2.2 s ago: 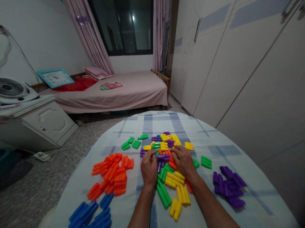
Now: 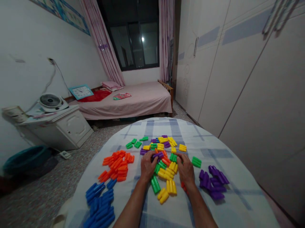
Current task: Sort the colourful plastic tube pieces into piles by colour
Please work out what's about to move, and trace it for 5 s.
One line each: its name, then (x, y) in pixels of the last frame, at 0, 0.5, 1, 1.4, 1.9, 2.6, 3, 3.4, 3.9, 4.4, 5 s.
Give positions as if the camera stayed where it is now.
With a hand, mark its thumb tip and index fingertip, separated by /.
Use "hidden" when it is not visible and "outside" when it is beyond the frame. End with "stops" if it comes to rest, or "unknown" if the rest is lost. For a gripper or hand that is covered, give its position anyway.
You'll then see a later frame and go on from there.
purple tube piece: (158, 155) (155, 170) outside outside outside stops
bunch of purple tube pieces: (144, 152) (144, 152) (144, 152) (144, 152) (144, 152) (144, 152) (148, 149) (147, 150) (147, 183) (155, 218) (155, 218)
green tube piece: (173, 158) (172, 158) (179, 161) (186, 164) stops
left hand: (157, 157)/(158, 154) (152, 166)/(153, 161) (152, 216)/(156, 206) (149, 217)/(154, 207) (146, 191)/(153, 184) (151, 162)/(154, 154) (147, 155)/(149, 147) (145, 155)/(147, 148) (150, 188)/(149, 175) (152, 201)/(155, 192) (157, 193)/(154, 185)
right hand: (179, 157)/(175, 155) (176, 159)/(172, 156) (183, 166)/(179, 162) (182, 191)/(181, 177) unknown

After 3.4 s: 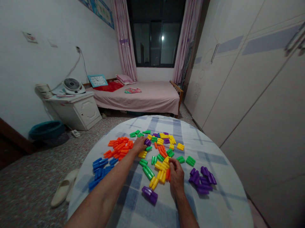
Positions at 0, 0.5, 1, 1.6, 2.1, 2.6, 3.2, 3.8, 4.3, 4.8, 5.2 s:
bunch of purple tube pieces: (147, 142) (143, 167) (145, 192) stops
long green tube piece: (148, 172) (148, 172) (148, 172) (151, 173) (156, 158) (160, 158) (145, 145) (141, 142) stops
yellow tube piece: (142, 154) (142, 154) (142, 154) (142, 154) (142, 154) (142, 154) (142, 154) (142, 154) (145, 155) (145, 160) (145, 160)
left hand: (145, 146)/(148, 141) (145, 171)/(146, 161) (145, 180)/(149, 175) (150, 177)/(149, 171) (153, 162)/(154, 157) (155, 162)/(161, 156) (146, 149)/(147, 148) (148, 154)/(149, 147) (145, 157)/(149, 151) (147, 153)/(148, 149) (150, 143)/(154, 137)

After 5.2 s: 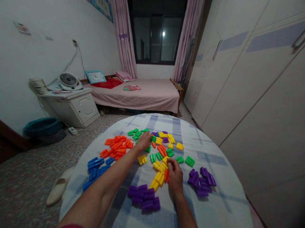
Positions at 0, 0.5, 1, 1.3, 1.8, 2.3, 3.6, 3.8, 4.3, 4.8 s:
yellow tube piece: (142, 160) (142, 160) (143, 160) (149, 148) (178, 142) stops
yellow tube piece: (145, 139) (143, 143) (144, 159) (148, 147) hidden hidden hidden hidden hidden hidden
bunch of orange tube pieces: (162, 151) (162, 151) (162, 151) (162, 151) (162, 151) (162, 151) (163, 149) (147, 145) (122, 148) (122, 147)
left hand: (149, 142)/(153, 136) (144, 144)/(147, 141) (142, 164)/(148, 157) (151, 150)/(152, 145) (162, 152)/(164, 147) (173, 178)/(175, 172) (158, 152)/(161, 148) (142, 148)/(145, 142) (123, 148)/(121, 142) (156, 187)/(159, 168)
right hand: (169, 163)/(167, 161) (169, 163)/(167, 161) (169, 163)/(167, 160) (170, 163)/(167, 160) (172, 162)/(169, 160) (182, 162)/(175, 159) (174, 161)/(170, 158) stops

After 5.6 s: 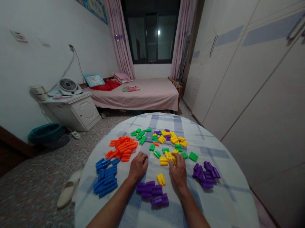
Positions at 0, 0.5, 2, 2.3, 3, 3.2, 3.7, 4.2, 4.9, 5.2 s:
green tube piece: (193, 156) (193, 156) (193, 156) (187, 154) (172, 149) (172, 149) hidden hidden hidden hidden
yellow tube piece: (161, 179) (158, 179) (160, 179) (160, 179) (160, 179) (160, 179) (160, 179) (160, 179) (160, 176) (164, 170)
yellow tube piece: (174, 155) (175, 155) (170, 160) (170, 161) (170, 161) (170, 161) (171, 162) (173, 163) (179, 149) (179, 149)
right hand: (172, 160)/(172, 154) (163, 170)/(160, 167) (172, 159)/(170, 154) unknown

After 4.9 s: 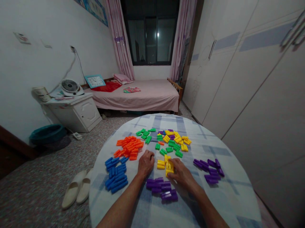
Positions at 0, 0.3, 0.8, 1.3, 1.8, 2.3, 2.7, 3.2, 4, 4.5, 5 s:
yellow tube piece: (169, 173) (172, 167) hidden hidden hidden hidden hidden hidden hidden hidden hidden
yellow tube piece: hidden hidden (166, 161) (166, 161) (166, 161) (166, 161) (165, 161) (163, 159) (160, 159) (156, 154) (157, 154)
yellow tube piece: hidden hidden hidden (170, 159) (170, 159) (170, 158) (171, 161) (168, 158) (165, 159) (181, 154) (184, 147)
left hand: (151, 157)/(154, 157) (151, 157)/(154, 157) (152, 157)/(154, 157) (152, 157)/(154, 157) (151, 157)/(154, 157) (151, 157)/(154, 156) (151, 157)/(154, 157) (157, 157)/(158, 152) (158, 158)/(160, 159) (154, 155)/(156, 154) (154, 155)/(156, 154)
right hand: (171, 173)/(168, 162) (173, 166)/(173, 158) (170, 165)/(168, 156) (175, 160)/(174, 156) (186, 151)/(186, 147) (173, 160)/(169, 153) (172, 165)/(168, 156) (169, 161)/(166, 157) (167, 162)/(162, 157) (182, 156)/(181, 153) (184, 150)/(184, 148)

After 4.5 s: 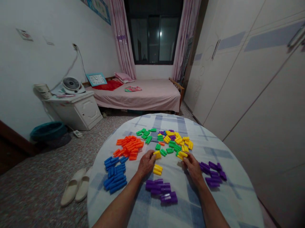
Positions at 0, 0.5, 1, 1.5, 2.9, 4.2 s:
yellow tube piece: (157, 170) (157, 170) (157, 170) (157, 170) (183, 153) (188, 150)
yellow tube piece: (157, 155) (158, 155) (161, 160) (181, 151) (197, 153) (197, 153)
yellow tube piece: (182, 155) (186, 148) (186, 148) hidden hidden hidden
right hand: (184, 158)/(182, 154) (185, 152)/(185, 149) (164, 166)/(160, 155) (181, 153)/(182, 149) (181, 154)/(183, 149) (181, 156)/(177, 153)

